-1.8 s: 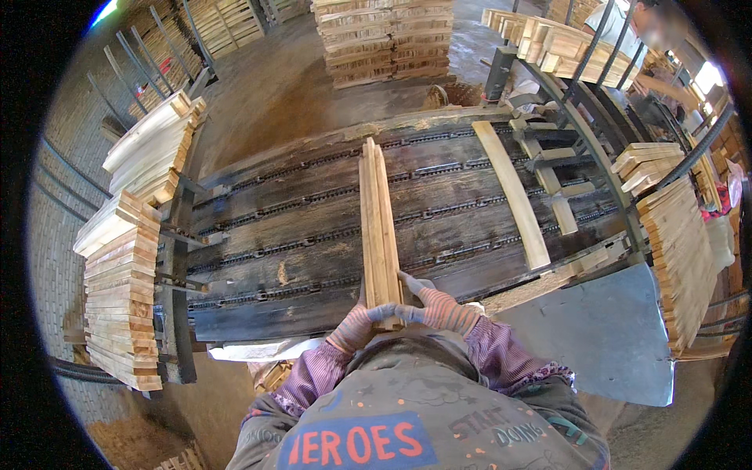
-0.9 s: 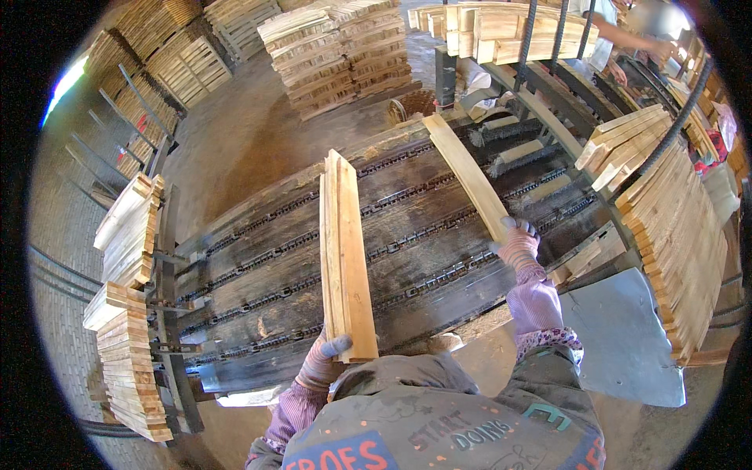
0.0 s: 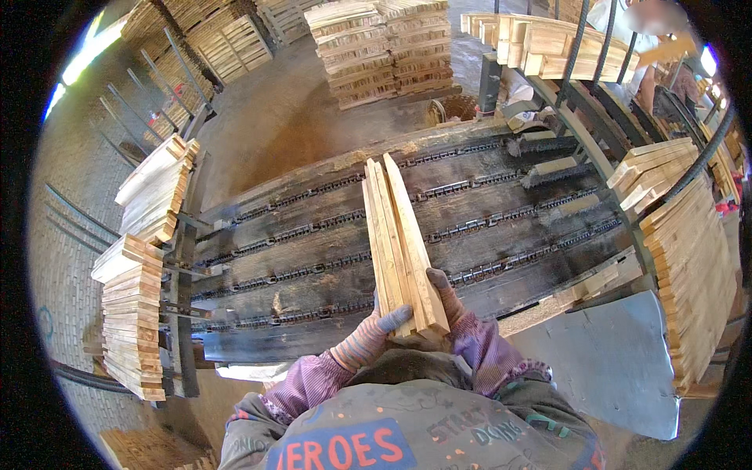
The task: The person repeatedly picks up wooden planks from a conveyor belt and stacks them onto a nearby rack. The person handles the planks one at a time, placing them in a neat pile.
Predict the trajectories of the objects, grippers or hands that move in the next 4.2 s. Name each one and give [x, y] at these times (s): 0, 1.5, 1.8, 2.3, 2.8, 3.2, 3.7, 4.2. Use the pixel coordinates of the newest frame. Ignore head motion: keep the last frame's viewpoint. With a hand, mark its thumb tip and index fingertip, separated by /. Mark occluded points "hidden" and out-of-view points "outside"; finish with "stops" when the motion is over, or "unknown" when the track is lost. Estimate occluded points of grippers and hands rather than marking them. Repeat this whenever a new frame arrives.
bundle of wooden planks: [396, 243] [228, 215] [96, 273] [123, 286] [124, 279] stops
left hand: [406, 311]/[410, 288] [303, 374]/[303, 365] [306, 385]/[304, 373] [284, 382]/[284, 371] [294, 378]/[299, 370] [305, 386]/[311, 373] [336, 353]/[336, 343] [330, 351]/[316, 340]
right hand: [432, 268]/[391, 279] [247, 317]/[252, 233] [121, 307]/[93, 252] [105, 289]/[107, 250] [120, 256]/[137, 233] [347, 348]/[346, 342] [408, 340]/[418, 331] [479, 326]/[482, 317]

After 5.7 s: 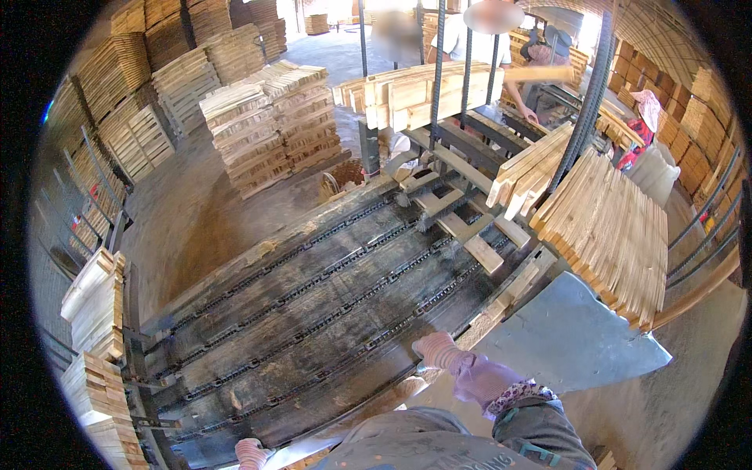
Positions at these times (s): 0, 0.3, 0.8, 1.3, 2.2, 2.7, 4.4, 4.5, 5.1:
light wooden planks: [452, 221] [452, 221] [452, 221] [452, 221] [343, 313] [283, 390] [239, 338] [232, 341] [246, 333]
light wooden plank: [491, 214] [491, 214] [491, 214] [491, 214] [491, 214] [491, 214] [281, 325] [278, 328] [289, 317]
light wooden plank: hidden hidden hidden [481, 225] [481, 225] [481, 225] [481, 225] [389, 261] [361, 294]
left hand: [267, 451]/[257, 450] [266, 448]/[256, 447] [264, 440]/[254, 438] [263, 445]/[253, 442] [330, 414]/[331, 410] [312, 410]/[331, 393] [323, 382]/[318, 364] [319, 384]/[315, 366] [326, 378]/[318, 354]
right hand: [423, 364]/[420, 354] [423, 364]/[422, 355] [421, 360]/[420, 353] [421, 358]/[416, 353] [382, 347]/[377, 340] [325, 409]/[323, 398] [374, 355]/[373, 326] [387, 350]/[389, 317] [374, 357]/[360, 341]

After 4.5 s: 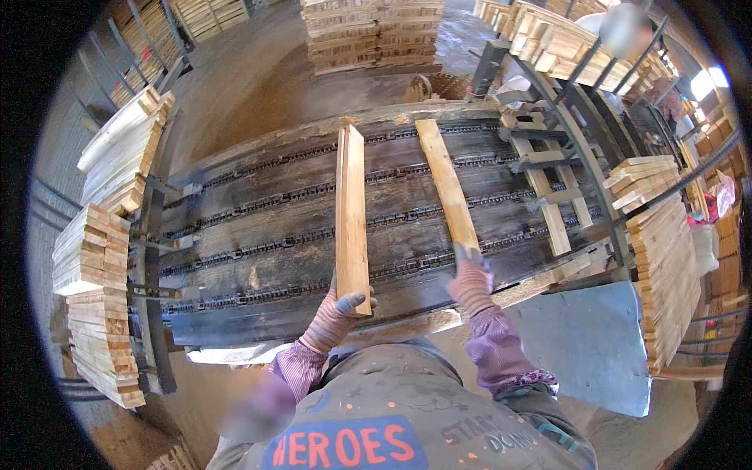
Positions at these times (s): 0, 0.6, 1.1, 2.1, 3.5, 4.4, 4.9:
light wooden planks: [350, 217] [370, 210] [394, 223] [409, 220] [407, 204] [380, 207] [100, 197]
light wooden plank: [356, 217] [373, 209] hidden hidden hidden hidden hidden
light wooden plank: [449, 190] [411, 212] [366, 221] [382, 216] hidden hidden hidden
light wooden plank: [541, 182] [541, 182] [541, 182] [410, 217] hidden hidden hidden
light wooden plank: [569, 179] [569, 179] [569, 179] [569, 179] [427, 203] hidden hidden
left hand: [365, 294]/[361, 272] [378, 291]/[370, 259] [376, 301]/[373, 271] [409, 304]/[385, 258] [386, 313]/[373, 290] [391, 331]/[397, 313] [291, 340]/[281, 332]
right hand: [435, 279]/[449, 246] [429, 283]/[416, 260] [455, 265]/[463, 244] [420, 296]/[410, 272] [408, 261]/[427, 222] [391, 270]/[413, 241] [176, 315]/[169, 205]

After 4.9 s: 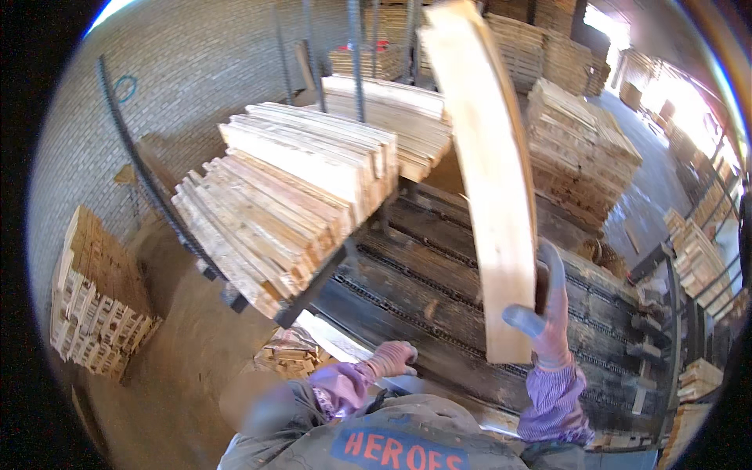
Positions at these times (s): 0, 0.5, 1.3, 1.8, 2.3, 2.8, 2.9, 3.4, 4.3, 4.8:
light wooden planks: [496, 176] [267, 161] [277, 175] stops
pale wooden plank: hidden hidden [608, 344] [608, 344] [608, 344] [608, 344] [611, 349] [617, 352] [442, 122] [309, 198]
left hand: [416, 373]/[410, 361] [415, 369]/[412, 358] [418, 369]/[417, 358] [418, 368]/[416, 356] [407, 372]/[398, 358] [409, 369]/[410, 355] [420, 372]/[421, 360] [478, 408]/[478, 398] [426, 289]/[412, 243] [384, 231]/[330, 184]
right hand: [504, 313]/[537, 242] [278, 190]/[299, 134] [260, 164]/[298, 155] [325, 153]/[332, 122] [359, 242]/[374, 204] [543, 399]/[563, 393] [557, 394]/[582, 391] [566, 386]/[559, 378] [533, 401]/[531, 386] [541, 406]/[540, 391]

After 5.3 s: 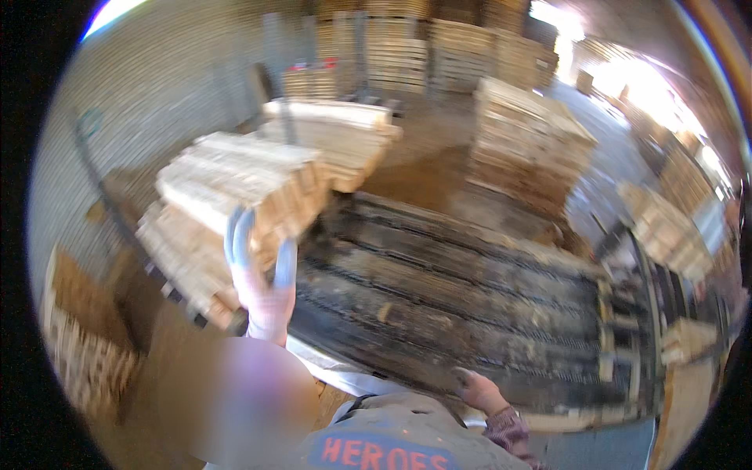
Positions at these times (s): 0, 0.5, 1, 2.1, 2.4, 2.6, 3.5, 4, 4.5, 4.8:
light wooden plank: [606, 329] [606, 329] [606, 329] [607, 312] [613, 325] [607, 328] [610, 331] [617, 331] stops
light wooden plank: hidden [636, 330] [636, 330] [636, 330] [636, 330] [636, 330] [629, 306] [629, 329] [622, 331] [623, 327]
light wooden plank: hidden hidden hidden [658, 322] [658, 322] [658, 322] [658, 322] [652, 318] [646, 323] [642, 295]
left hand: [289, 247]/[254, 216] [414, 386]/[413, 378] [416, 384]/[414, 373] [506, 389]/[501, 386] [548, 361]/[544, 361] [555, 367]/[546, 364] [556, 372]/[547, 368] [565, 369]/[555, 367] [572, 364]/[558, 349] [568, 367]/[558, 355]
right hand: [452, 387]/[454, 371] [464, 420]/[471, 411] [479, 407]/[486, 401] [568, 353]/[567, 343] [564, 369]/[555, 356] [557, 380]/[553, 365] [589, 350]/[598, 333] [602, 353]/[589, 349] [567, 370]/[569, 351] [584, 330]/[592, 315]

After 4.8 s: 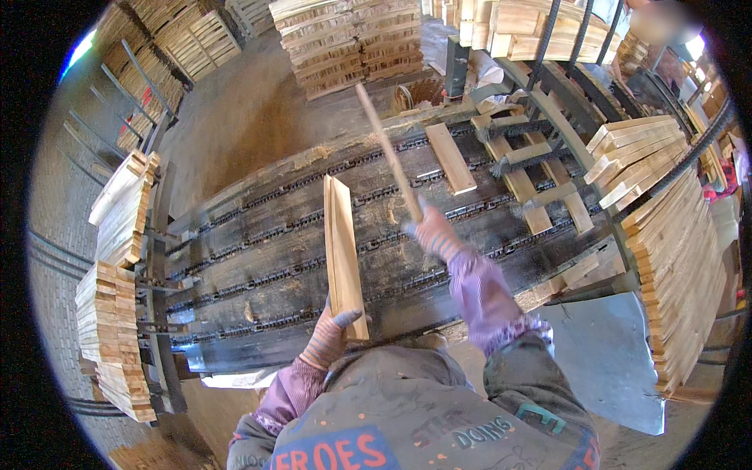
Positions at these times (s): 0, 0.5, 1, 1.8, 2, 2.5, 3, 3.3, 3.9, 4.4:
light wooden plank: [342, 256] [355, 234] [379, 233] [366, 234] [362, 237] [349, 247] [351, 249] [343, 251] [319, 247] [331, 222]
light wooden plank: [347, 256] [367, 225] [399, 226] [373, 238] [365, 241] [352, 251] [346, 257] [324, 265] [306, 252] [325, 221]
light wooden plank: [391, 155] [434, 128] [487, 160] [428, 219] [409, 232] [421, 207] [425, 207] [373, 243] [332, 245] [358, 207]
short wooden plank: [450, 159] [432, 161] [486, 196] [434, 243] [419, 251] [441, 229] [439, 231] hidden hidden hidden
brown wooden plank: [512, 174] [512, 174] [485, 169] [411, 228] [396, 239] [421, 218] [424, 211] [388, 232] [369, 233] [375, 215]
brown wooden plank: [555, 174] [555, 174] [555, 174] [555, 174] [555, 174] [458, 203] [439, 197] [421, 214] [407, 217] [404, 206]
left hand: [358, 312]/[354, 291] [360, 307]/[358, 290] [379, 300]/[373, 280] [384, 289]/[376, 264] [380, 292]/[373, 263] [366, 300]/[365, 281] [369, 304]/[367, 282] [377, 304]/[365, 275] [314, 318]/[348, 297] [326, 321]/[349, 294]
right hand: [403, 225]/[416, 192] [426, 189]/[437, 171] [482, 241]/[497, 207] [443, 264]/[419, 260] [440, 274]/[408, 271] [441, 267]/[452, 231] [441, 260]/[456, 219] [436, 276]/[422, 258] [437, 283]/[404, 271] [434, 287]/[400, 273]

